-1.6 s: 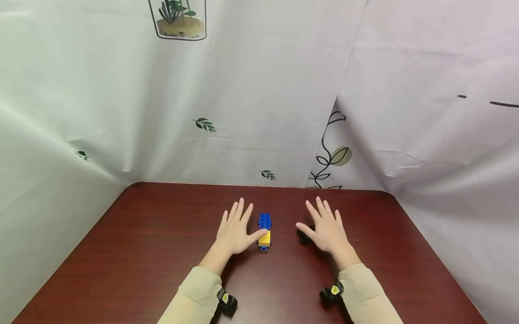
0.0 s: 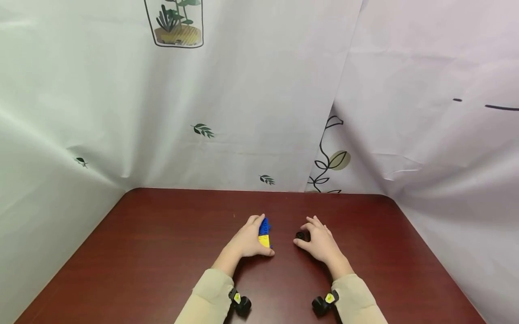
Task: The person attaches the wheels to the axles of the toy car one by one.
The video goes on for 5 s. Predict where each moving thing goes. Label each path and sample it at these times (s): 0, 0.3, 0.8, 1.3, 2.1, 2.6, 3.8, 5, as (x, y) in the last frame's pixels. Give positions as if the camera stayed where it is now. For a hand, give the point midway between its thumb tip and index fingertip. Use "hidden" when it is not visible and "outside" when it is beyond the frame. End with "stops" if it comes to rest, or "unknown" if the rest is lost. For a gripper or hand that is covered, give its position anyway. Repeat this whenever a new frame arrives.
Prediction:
black toy wheel: (301, 235) (301, 235) (301, 235) (302, 235) (302, 225) (299, 222) (286, 223) (278, 227)
left hand: (266, 234) (267, 233) (266, 229) (266, 229) (268, 228) (267, 228) (266, 226) (268, 223)
right hand: (295, 238) (295, 237) (294, 238) (295, 237) (295, 226) (293, 224) (284, 227) (275, 229)

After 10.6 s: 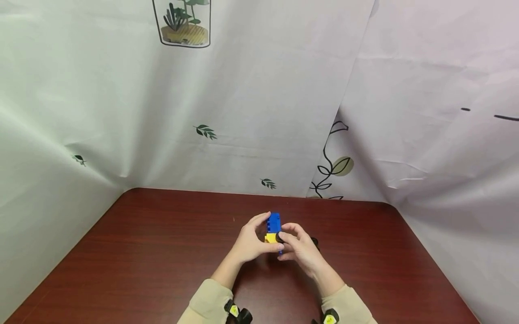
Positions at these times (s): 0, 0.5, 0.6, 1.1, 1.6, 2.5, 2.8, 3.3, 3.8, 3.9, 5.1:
black toy wheel: hidden hidden hidden (313, 242) (316, 240) (315, 239) (316, 234) (313, 226) (308, 214) (307, 215) (292, 222)
right hand: (278, 233) (297, 229) (300, 230) (308, 236) (310, 240) (310, 242) (312, 237) (308, 224) (302, 213) (302, 216) (289, 223)

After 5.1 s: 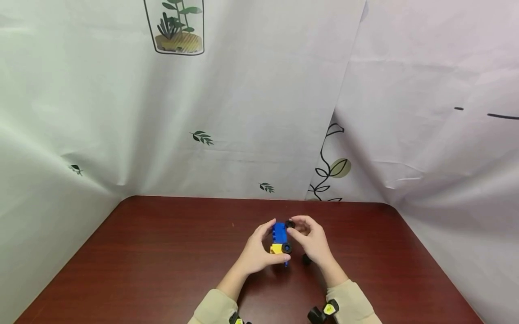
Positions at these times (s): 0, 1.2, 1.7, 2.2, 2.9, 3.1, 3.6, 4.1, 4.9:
black toy wheel: (286, 248) (292, 254) (294, 254) (293, 253) (294, 255) (294, 255) (295, 255) (293, 253) (290, 257)

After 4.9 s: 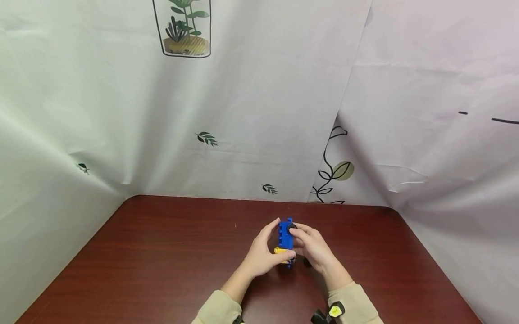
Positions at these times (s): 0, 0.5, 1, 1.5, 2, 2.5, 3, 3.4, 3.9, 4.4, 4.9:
blue and yellow toy car body: (285, 243) (283, 239) (282, 236) (279, 238) (278, 236) (277, 237) (276, 237) (275, 239) (279, 241) stops
black toy wheel: (291, 229) (291, 233) (287, 242) (284, 247) hidden hidden hidden hidden hidden hidden hidden
black toy wheel: (307, 262) (307, 262) (307, 262) (307, 262) (307, 262) (307, 262) (307, 262) (307, 262) (307, 262) (308, 250) (308, 242)
left hand: (284, 236) (274, 228) (272, 232) (273, 234) (271, 232) (270, 235) (270, 236) (271, 238) (273, 239) (276, 241) (277, 242)
right hand: (286, 229) (286, 230) (283, 238) (279, 244) (281, 241) (290, 243) (300, 250) (303, 256) (302, 262) (301, 254) (301, 245)

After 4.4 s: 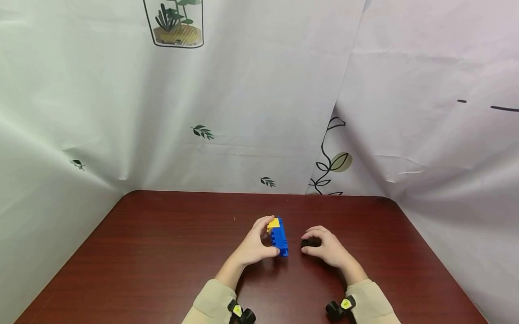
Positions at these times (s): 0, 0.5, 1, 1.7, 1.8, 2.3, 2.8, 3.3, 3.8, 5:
blue and yellow toy car body: (278, 237) (280, 237) (280, 237) (282, 238) (282, 238) (285, 240) (286, 241) (288, 242) stops
black toy wheel: (306, 244) (306, 236) (307, 229) (300, 224) (299, 224) (296, 224) (293, 223) (292, 224) stops
right hand: (299, 247) (299, 238) (301, 231) (298, 228) (299, 228) (295, 230) (292, 227) (289, 227) stops

